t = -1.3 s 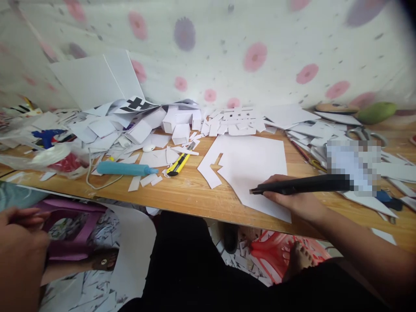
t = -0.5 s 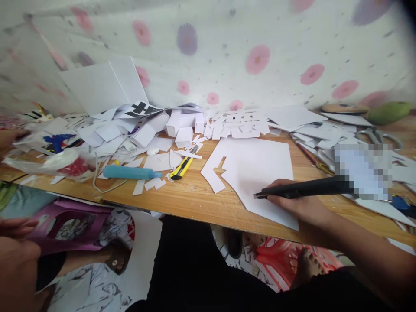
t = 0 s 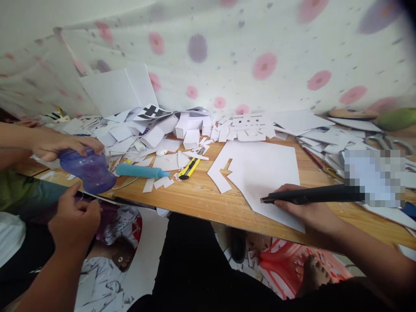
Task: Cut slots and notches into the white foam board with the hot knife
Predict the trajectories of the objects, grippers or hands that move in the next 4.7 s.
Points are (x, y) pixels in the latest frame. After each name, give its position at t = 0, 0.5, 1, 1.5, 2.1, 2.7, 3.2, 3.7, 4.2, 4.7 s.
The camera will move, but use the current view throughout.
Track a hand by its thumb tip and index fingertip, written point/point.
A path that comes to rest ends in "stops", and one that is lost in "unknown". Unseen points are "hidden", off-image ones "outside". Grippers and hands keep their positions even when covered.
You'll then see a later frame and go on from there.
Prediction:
black utility knife: (313, 194) (311, 194) (322, 191) (315, 192) (313, 190) (314, 190) (314, 191) (319, 197) (323, 197) (324, 196)
right hand: (271, 199)/(271, 200) (271, 200)/(271, 200) (279, 194)/(279, 186) (275, 196)/(271, 189) (273, 195)/(272, 194) (273, 194)/(274, 195) (272, 194)/(275, 196) (275, 201)/(276, 200) (280, 200)/(286, 202) (284, 199)/(288, 200)

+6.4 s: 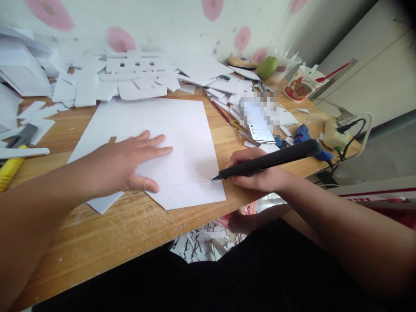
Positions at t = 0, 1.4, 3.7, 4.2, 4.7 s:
black utility knife: (267, 160) (239, 162) (258, 156) (272, 154) (271, 150)
left hand: (160, 186)/(170, 149) (166, 186)/(176, 168) unknown
right hand: (229, 179)/(234, 179) (194, 183)/(200, 180) (224, 176)/(226, 174) (237, 173)/(240, 170) (239, 170)/(239, 167)

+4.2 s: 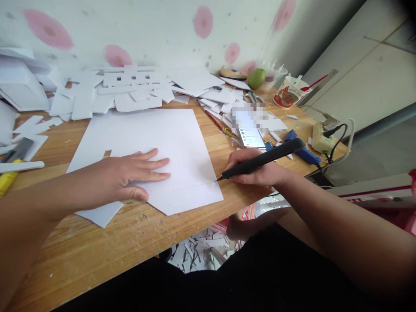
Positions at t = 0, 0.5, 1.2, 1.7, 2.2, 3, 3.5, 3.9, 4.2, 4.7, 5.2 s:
black utility knife: (261, 160) (260, 157) (220, 167) (216, 166) (219, 168) (237, 159) (255, 154) (260, 154) (277, 143) (243, 159) (239, 161)
left hand: (154, 195)/(167, 176) (152, 193)/(167, 175) (159, 205)/(174, 184) (158, 208)/(175, 185) (160, 206)/(177, 179) (158, 203)/(174, 180) (156, 203)/(172, 179) (156, 200)/(170, 179) (156, 196)/(171, 179) (159, 211)/(175, 186) (163, 214)/(181, 189)
right hand: (230, 179)/(233, 176) (231, 177)/(232, 173) (184, 190)/(192, 184) (181, 191)/(188, 186) (183, 193)/(188, 187) (208, 185)/(211, 180) (226, 177)/(231, 173) (232, 176)/(237, 173) (241, 165)/(244, 161) (209, 181)/(212, 177) (207, 183)/(208, 179)

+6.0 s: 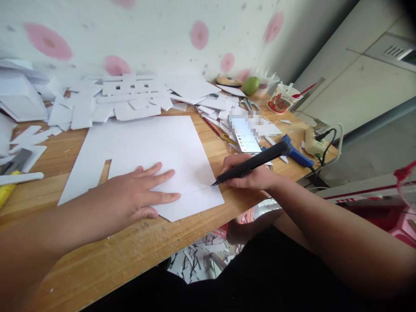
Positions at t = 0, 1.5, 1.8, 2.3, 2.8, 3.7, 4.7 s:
black utility knife: (252, 163) (224, 198) (224, 200) (224, 206) (228, 208) (256, 226) hidden
left hand: (160, 208)/(176, 197) (168, 207)/(179, 176) (167, 207)/(180, 176) (167, 205)/(179, 174) stops
right hand: (224, 184)/(227, 181) (180, 199)/(191, 205) (181, 201)/(189, 205) (187, 204)/(192, 211) (192, 206)/(199, 215) (213, 215)/(217, 226) unknown

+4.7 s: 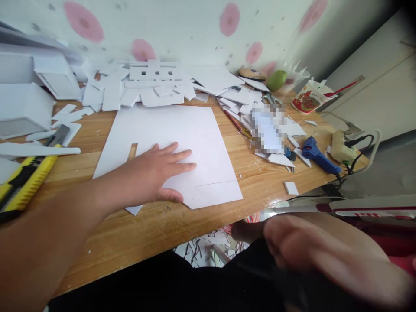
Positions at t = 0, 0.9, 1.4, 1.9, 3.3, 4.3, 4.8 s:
black utility knife: hidden hidden (268, 199) (252, 196) (260, 209) (283, 228) (331, 196)
left hand: (185, 200)/(195, 165) (183, 200)/(194, 166) (180, 195)/(195, 166) (182, 196)/(196, 167) (183, 197)/(193, 163) (181, 195)/(192, 162) (181, 176)/(181, 158)

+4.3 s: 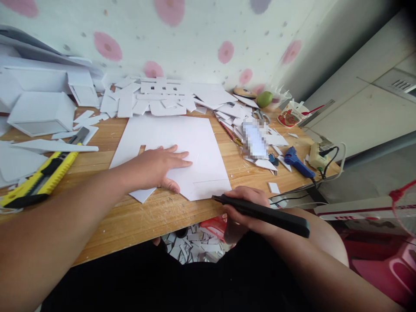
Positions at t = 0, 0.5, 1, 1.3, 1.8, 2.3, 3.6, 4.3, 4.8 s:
black utility knife: (262, 212) (294, 186) (259, 181) (259, 180) (257, 189) (266, 195) (292, 217) (329, 194) (276, 131)
notched white foam board: (172, 153) (172, 153) (172, 153) (175, 153) (173, 159) (175, 160) (182, 158) (145, 64) (136, 56)
left hand: (180, 191)/(191, 164) (181, 174)/(182, 160) (155, 161)/(147, 150) (154, 159)/(147, 149) (171, 209)/(175, 193) (172, 223)/(181, 201) (195, 186)/(191, 183) (189, 153)/(185, 130) (164, 115)/(167, 103)
right hand: (225, 205)/(223, 200) (257, 188)/(255, 187) (238, 187)/(234, 183) (240, 183)/(237, 186) (234, 196)/(233, 195) (241, 204)/(241, 202) (267, 232)/(258, 224) (285, 212)/(264, 185) (236, 147)/(230, 136)

